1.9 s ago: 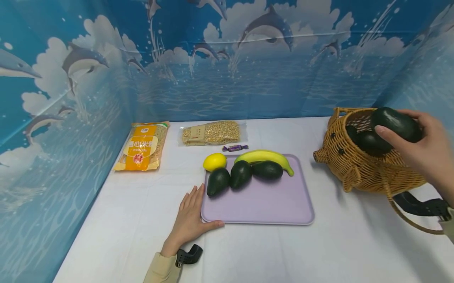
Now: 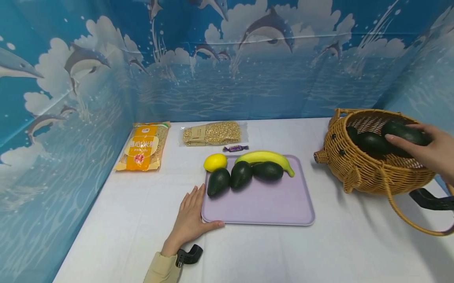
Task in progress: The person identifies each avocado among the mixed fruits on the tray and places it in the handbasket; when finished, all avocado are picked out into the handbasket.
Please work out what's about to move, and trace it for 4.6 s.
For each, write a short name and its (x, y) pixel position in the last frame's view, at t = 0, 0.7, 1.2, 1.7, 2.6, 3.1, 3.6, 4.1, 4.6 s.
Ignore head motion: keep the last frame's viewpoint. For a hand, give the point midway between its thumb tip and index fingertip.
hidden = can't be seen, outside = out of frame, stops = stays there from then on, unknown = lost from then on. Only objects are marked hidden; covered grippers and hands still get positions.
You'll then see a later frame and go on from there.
dark green avocado: (405, 136) (377, 146) stops
dark green avocado: (268, 171) (268, 171) (268, 171) (268, 171) (266, 174) (269, 177) (273, 182) (284, 170) (295, 155)
right hand: (414, 132) (401, 135) (333, 155) (286, 165) (267, 171) (270, 176) (274, 180) (285, 168) (298, 152)

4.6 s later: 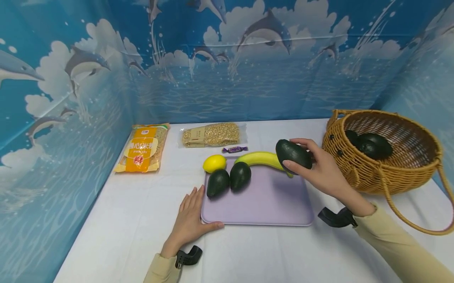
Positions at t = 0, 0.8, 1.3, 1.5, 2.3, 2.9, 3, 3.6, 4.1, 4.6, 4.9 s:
dark green avocado: (294, 155) (346, 129) (384, 121) (392, 122) (406, 130) (399, 135) (398, 135) (393, 158) stops
right hand: (296, 152) (349, 125) (389, 117) (398, 120) (411, 123) (406, 129) (406, 129) (402, 127) (332, 150) (275, 160) (257, 164)

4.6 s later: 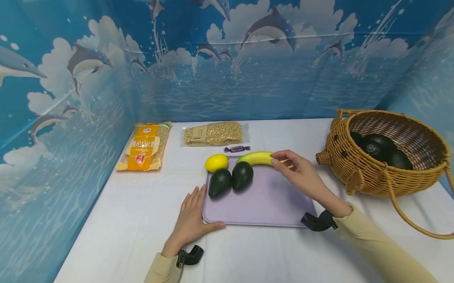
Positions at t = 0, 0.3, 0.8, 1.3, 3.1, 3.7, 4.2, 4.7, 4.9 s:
dark green avocado: (243, 175) (243, 175) (243, 176) (242, 177) (280, 166) (309, 150) (349, 139) (385, 130) (397, 130)
right hand: (278, 160) (259, 164) (249, 167) (248, 169) (282, 158) (312, 143) (354, 128) (393, 120) (406, 120)

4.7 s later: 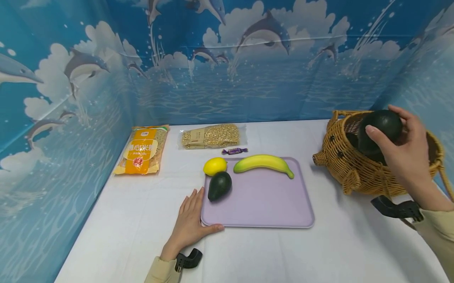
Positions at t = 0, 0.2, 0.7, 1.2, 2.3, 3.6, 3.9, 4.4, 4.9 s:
dark green avocado: (379, 130) (391, 130) (402, 134) (404, 136) hidden hidden hidden hidden hidden
right hand: (386, 120) (400, 121) (410, 125) (410, 125) (392, 133) (252, 171) (238, 173) (229, 176) (227, 176)

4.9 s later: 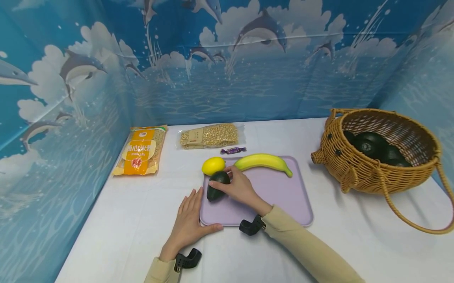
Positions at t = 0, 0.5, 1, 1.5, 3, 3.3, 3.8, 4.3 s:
dark green avocado: (218, 186) (219, 188) (224, 191) (234, 189) (298, 154) (324, 147) (366, 139) (397, 134)
right hand: (225, 176) (226, 179) (229, 183) (237, 181) (302, 145) (330, 137) (371, 129) (405, 124)

